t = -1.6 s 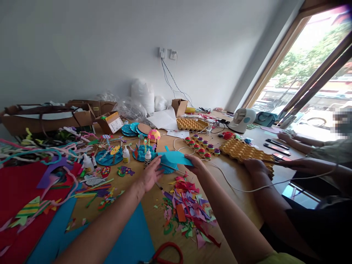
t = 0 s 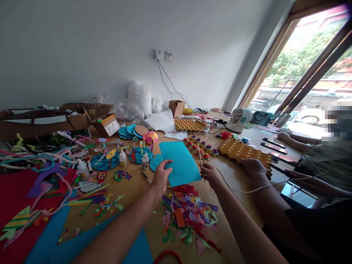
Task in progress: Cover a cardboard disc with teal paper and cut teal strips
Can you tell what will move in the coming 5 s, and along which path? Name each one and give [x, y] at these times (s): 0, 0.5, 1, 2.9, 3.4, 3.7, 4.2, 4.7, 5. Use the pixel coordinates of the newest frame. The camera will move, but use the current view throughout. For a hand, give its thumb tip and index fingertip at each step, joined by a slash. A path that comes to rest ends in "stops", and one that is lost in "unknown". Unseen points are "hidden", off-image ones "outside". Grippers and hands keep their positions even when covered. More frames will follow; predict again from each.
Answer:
smaller teal paper sheet: [179, 163] [169, 164] [167, 165] stops
larger teal paper sheet: [118, 246] [118, 246] [118, 246] [118, 246] [118, 246] [118, 246] outside outside outside
thin pale stick: [200, 157] [200, 163] [184, 167] [152, 166] [145, 166] [138, 174] [135, 181] stops
left hand: [171, 161]/[171, 158] [162, 159]/[162, 158] [160, 164]/[159, 160] unknown
right hand: [197, 165]/[196, 166] [198, 172]/[198, 171] [192, 176]/[189, 175] [156, 175]/[158, 173] [149, 177]/[150, 174] [149, 189]/[148, 187] [136, 215]/[134, 206] [136, 212]/[135, 204] [132, 217]/[132, 217]

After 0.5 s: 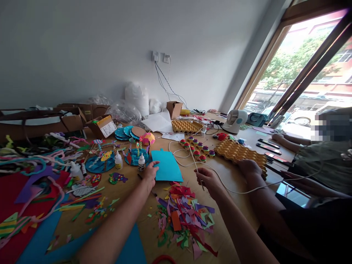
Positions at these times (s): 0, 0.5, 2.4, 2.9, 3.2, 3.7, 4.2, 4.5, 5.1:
larger teal paper sheet: [118, 249] [118, 249] [118, 249] [118, 249] [118, 249] outside outside hidden hidden
thin pale stick: [196, 165] [180, 170] [147, 169] [138, 170] [129, 179] [123, 188] stops
right hand: [195, 174]/[194, 173] [189, 178]/[186, 177] [153, 178]/[155, 175] [145, 180]/[147, 176] [145, 192]/[144, 190] [131, 219]/[129, 210] [131, 216]/[130, 208] [127, 222]/[126, 221] [112, 233]/[108, 228]

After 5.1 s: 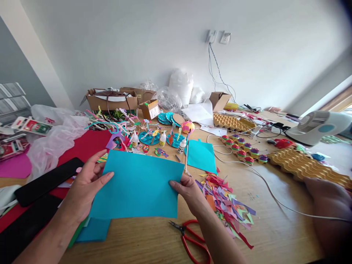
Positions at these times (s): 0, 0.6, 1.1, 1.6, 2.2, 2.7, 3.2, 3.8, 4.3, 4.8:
larger teal paper sheet: [139, 186] [141, 182] [148, 161] [144, 168] [142, 175] [144, 188] [148, 186] [154, 162] [118, 160] [126, 159]
red-handled scissors: [190, 236] [190, 236] [190, 236] [190, 236] [190, 236] [190, 236] [190, 236] [190, 236] [189, 234] [187, 229]
left hand: [114, 170]/[108, 152] [125, 171]/[127, 162] [131, 182]/[138, 169] [143, 181]/[138, 168] [118, 173]/[120, 163] [127, 177]/[131, 166] [129, 176]/[130, 168] [134, 185]/[141, 168] [131, 183]/[129, 179] [130, 175]/[126, 162]
right hand: [171, 183]/[166, 179] [172, 180]/[169, 181] [175, 175]/[170, 171] [173, 178]/[170, 177] [175, 178]/[172, 177] [178, 180]/[172, 175] [176, 184]/[169, 176] [174, 177]/[171, 173] [199, 235]/[196, 232] [194, 237]/[193, 236]

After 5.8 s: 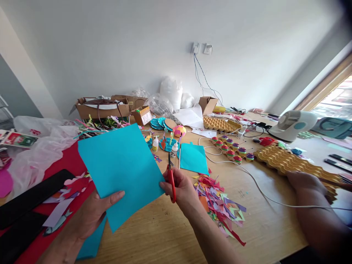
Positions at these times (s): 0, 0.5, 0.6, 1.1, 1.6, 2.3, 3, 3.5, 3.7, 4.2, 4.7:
larger teal paper sheet: [122, 172] [98, 154] [97, 152] [99, 156] [104, 159] [104, 160] [106, 162] [106, 165] [107, 166] [111, 170] [113, 171]
red-handled scissors: [172, 180] [169, 208] [167, 205] [162, 201] stops
left hand: [125, 186]/[123, 169] [113, 175]/[105, 163] [115, 177]/[107, 164] [116, 179]/[108, 171] [114, 178]/[107, 164] [114, 181]/[109, 168] [113, 182]/[105, 166] [111, 181]/[103, 166] [111, 184]/[104, 167] [114, 185]/[109, 170] [115, 187]/[107, 169]
right hand: [158, 182]/[163, 178] [163, 207]/[168, 214] [161, 205]/[166, 214] [156, 199]/[160, 210] [154, 197]/[159, 209] [154, 197]/[160, 209] [155, 198]/[162, 210] [155, 200]/[160, 213] stops

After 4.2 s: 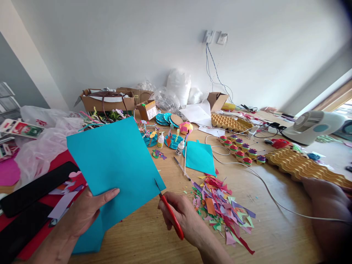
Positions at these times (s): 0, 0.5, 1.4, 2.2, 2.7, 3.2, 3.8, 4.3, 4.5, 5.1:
larger teal paper sheet: [115, 167] [117, 168] [120, 172] [121, 174] [119, 172] [119, 172] [122, 177] [124, 180] stops
red-handled scissors: [169, 210] [169, 209] [171, 211] [169, 209] [180, 219] [183, 212] [176, 208] stops
left hand: [118, 184]/[113, 166] [119, 185]/[112, 165] [122, 186]/[121, 170] [125, 189]/[119, 170] [121, 187]/[116, 169] [123, 187]/[114, 168] [126, 190]/[122, 173] [126, 191]/[123, 174] [125, 190]/[122, 175] [127, 192]/[124, 176]
right hand: [161, 204]/[164, 216] [160, 202]/[165, 216] [159, 200]/[161, 216] [159, 202]/[165, 216] [170, 211]/[172, 230] [171, 202]/[169, 221] [166, 197]/[168, 217] [164, 200]/[168, 221] [164, 198]/[169, 222] [163, 202]/[166, 222]

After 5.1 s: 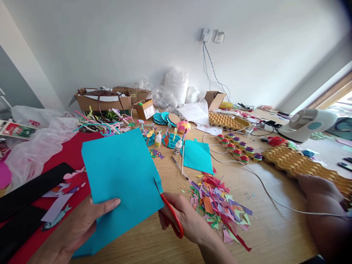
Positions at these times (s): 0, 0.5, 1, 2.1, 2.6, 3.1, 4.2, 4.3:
larger teal paper sheet: [121, 183] [122, 183] [122, 183] [127, 188] [130, 192] [132, 193] [135, 200] [135, 200]
left hand: [122, 193]/[120, 176] [124, 193]/[122, 178] [122, 194]/[122, 177] [127, 200]/[126, 184] [127, 202]/[130, 191] [131, 204]/[133, 189] [131, 208]/[132, 191] [132, 208]/[132, 191]
right hand: [160, 202]/[163, 223] [161, 205]/[162, 220] [159, 199]/[161, 217] [158, 196]/[159, 214] [158, 197]/[159, 214] [159, 197]/[163, 214] stops

